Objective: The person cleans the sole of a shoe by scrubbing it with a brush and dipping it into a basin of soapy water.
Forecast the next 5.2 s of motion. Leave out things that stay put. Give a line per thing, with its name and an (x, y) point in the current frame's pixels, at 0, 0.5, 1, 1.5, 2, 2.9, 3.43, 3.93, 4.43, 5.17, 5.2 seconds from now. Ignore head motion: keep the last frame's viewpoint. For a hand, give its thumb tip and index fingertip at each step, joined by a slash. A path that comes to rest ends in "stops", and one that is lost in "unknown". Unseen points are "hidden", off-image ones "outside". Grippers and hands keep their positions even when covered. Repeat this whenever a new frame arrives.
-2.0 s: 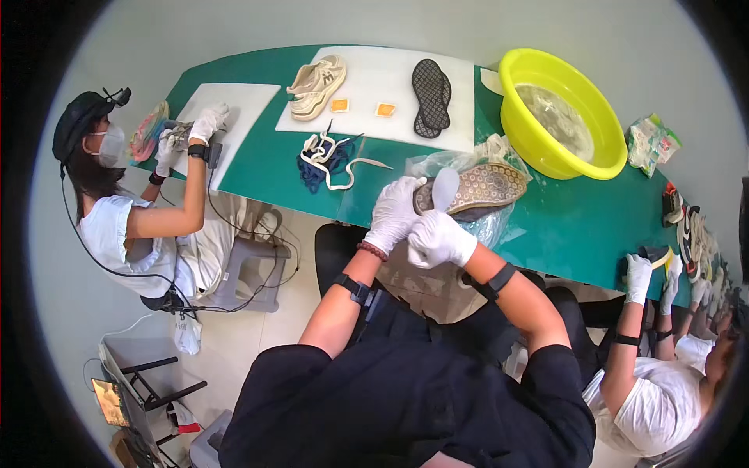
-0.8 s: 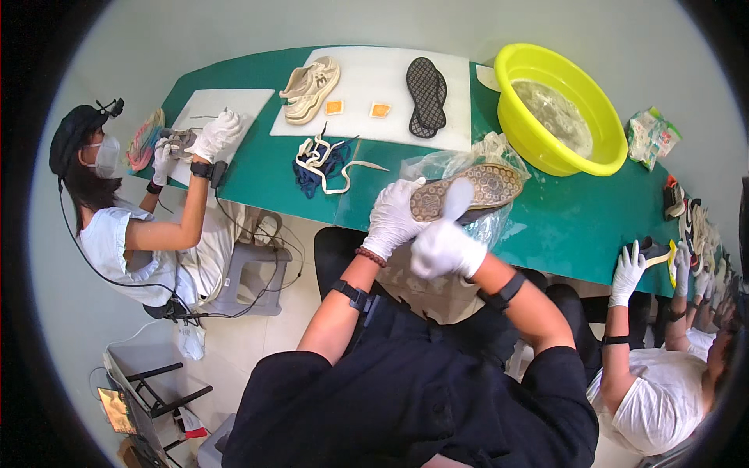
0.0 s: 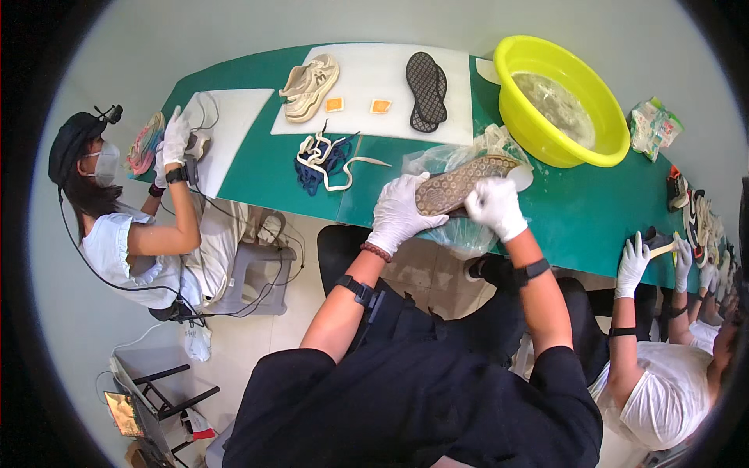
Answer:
pale gray scrub brush: (515, 181) (481, 184) (451, 188) (488, 168) (465, 184) (489, 193) (487, 187) (508, 182) (507, 179) (462, 193) (470, 187)
left hand: (442, 219)/(426, 174) (433, 211)/(422, 176) (429, 210)/(417, 178) (437, 212)/(427, 175) (429, 210)/(418, 175) (439, 214)/(422, 176) (440, 218)/(421, 176) (442, 219)/(420, 177) (442, 218)/(422, 177) (429, 200)/(423, 176) (428, 199)/(423, 175)
right hand: (464, 195)/(474, 201) (429, 209)/(440, 213) (414, 232)/(427, 232) (441, 190)/(452, 195) (421, 218)/(434, 220) (441, 220)/(453, 223) (438, 211)/(449, 216) (456, 205)/(466, 211) (455, 190)/(464, 197) (408, 234)/(422, 235) (413, 221)/(427, 223)

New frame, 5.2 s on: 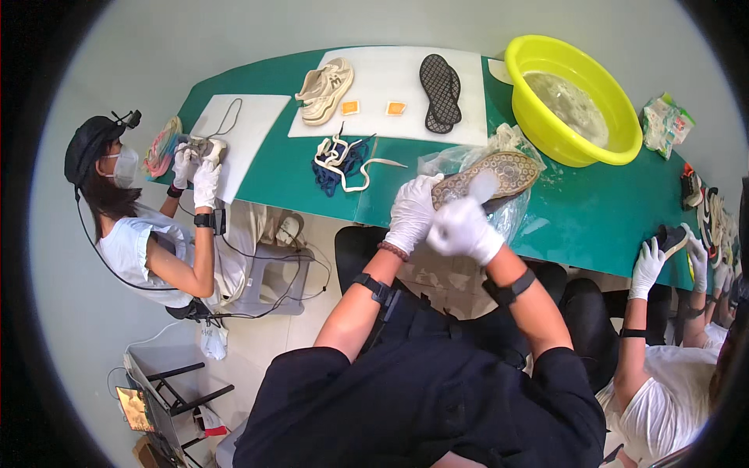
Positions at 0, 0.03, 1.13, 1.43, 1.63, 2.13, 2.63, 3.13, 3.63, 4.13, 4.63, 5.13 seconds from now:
pale gray scrub brush: (479, 193) (486, 187) (454, 187) (446, 212) (452, 191) (463, 178) (437, 204) (492, 173) (483, 193) (500, 193) (498, 204) (517, 207)
left hand: (446, 200)/(440, 176) (445, 199)/(440, 176) (436, 194)/(441, 173) (452, 213)/(440, 173) (442, 199)/(438, 171) (443, 201)/(441, 174) (445, 204)/(444, 175) (446, 202)/(443, 174) (451, 209)/(439, 172) (461, 213)/(440, 169) (457, 215)/(441, 168) (457, 220)/(441, 169)
right hand: (425, 234)/(439, 234) (430, 221)/(444, 223) (415, 229)/(428, 226) (411, 270)/(424, 262) (407, 237)/(419, 234) (419, 218)/(432, 213) (404, 251)/(416, 243) (440, 195)/(451, 200) (432, 226)/(445, 226) (456, 234)/(464, 232) (450, 246)/(459, 244) (510, 244)/(510, 225)

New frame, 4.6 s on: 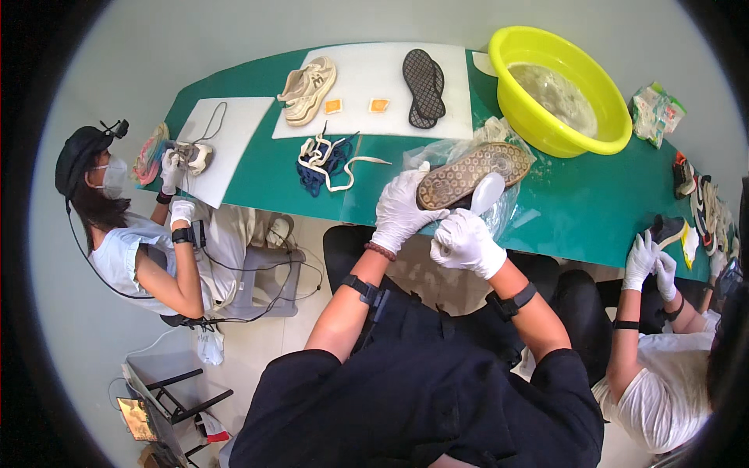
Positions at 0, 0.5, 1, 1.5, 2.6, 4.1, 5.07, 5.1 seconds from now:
pale gray scrub brush: (485, 199) (505, 201) (526, 204) (514, 210) (490, 195) (479, 173) (463, 172) (442, 181)
right hand: (438, 243)/(446, 241) (499, 239)/(497, 220) (540, 238)/(537, 225) (524, 241)/(530, 221) (486, 209)/(501, 186) (478, 187)/(485, 163) (462, 181)/(466, 165) (441, 195)/(443, 173)

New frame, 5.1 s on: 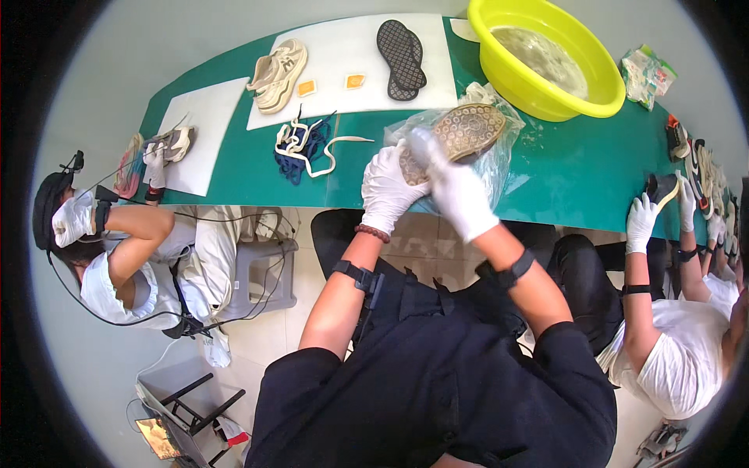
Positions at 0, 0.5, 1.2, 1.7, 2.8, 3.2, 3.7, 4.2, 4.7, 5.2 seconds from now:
pale gray scrub brush: (428, 153) (449, 142) (459, 132) (433, 160) (481, 127) (476, 125) (415, 176) (434, 155) (455, 141) (449, 151)
right hand: (429, 168)/(428, 144) (452, 153)/(452, 147) (460, 141)/(461, 127) (439, 171)/(441, 164) (479, 139)/(484, 119) (471, 136)/(477, 118) (422, 190)/(419, 164) (441, 169)/(435, 144) (456, 160)/(457, 135) (451, 169)/(452, 143)

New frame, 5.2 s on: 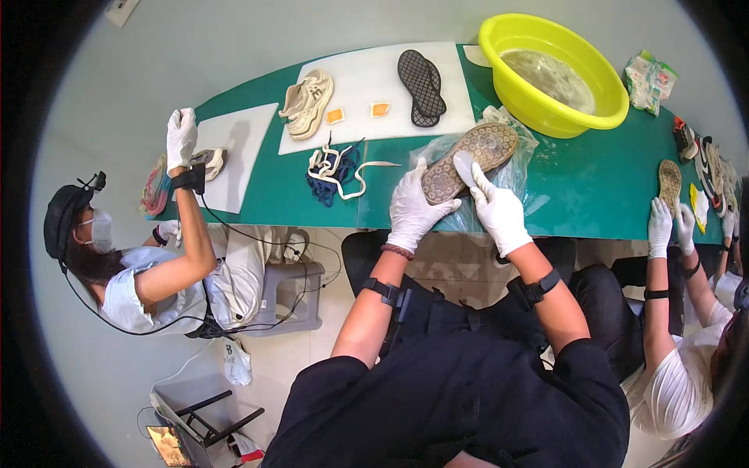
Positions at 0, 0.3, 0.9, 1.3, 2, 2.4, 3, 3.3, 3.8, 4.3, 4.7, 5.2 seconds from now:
pale gray scrub brush: (469, 173) (443, 198) (456, 183) (441, 193) (460, 175) (510, 133) (446, 190) (444, 192) (518, 135) (452, 181) (446, 187) (475, 171)
right hand: (472, 190)/(472, 166) (450, 210)/(446, 185) (463, 197)/(456, 172) (452, 212)/(443, 190) (462, 190)/(456, 173) (511, 140)/(511, 123) (452, 208)/(450, 185) (452, 213)/(446, 186) (522, 141)/(521, 123) (454, 197)/(452, 172) (456, 199)/(456, 177) (470, 183)/(472, 166)

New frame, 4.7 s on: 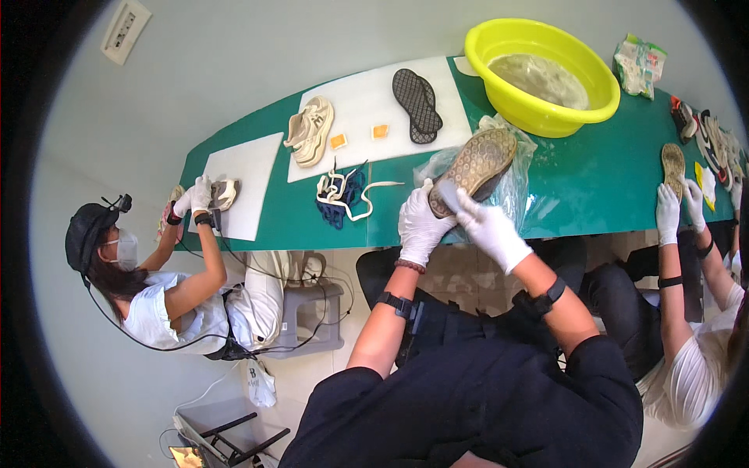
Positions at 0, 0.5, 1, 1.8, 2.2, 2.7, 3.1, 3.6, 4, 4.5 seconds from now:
pale gray scrub brush: (453, 199) (479, 180) (466, 197) (476, 189) (453, 187) (466, 201) (462, 192) (457, 217) (463, 202) (489, 168)
right hand: (463, 210)/(462, 188) (475, 193)/(477, 176) (473, 206)/(474, 187) (479, 206)/(476, 183) (462, 199)/(459, 182) (474, 217)/(468, 193) (471, 207)/(464, 183) (467, 228)/(478, 241) (474, 205)/(491, 213) (492, 175)/(505, 190)

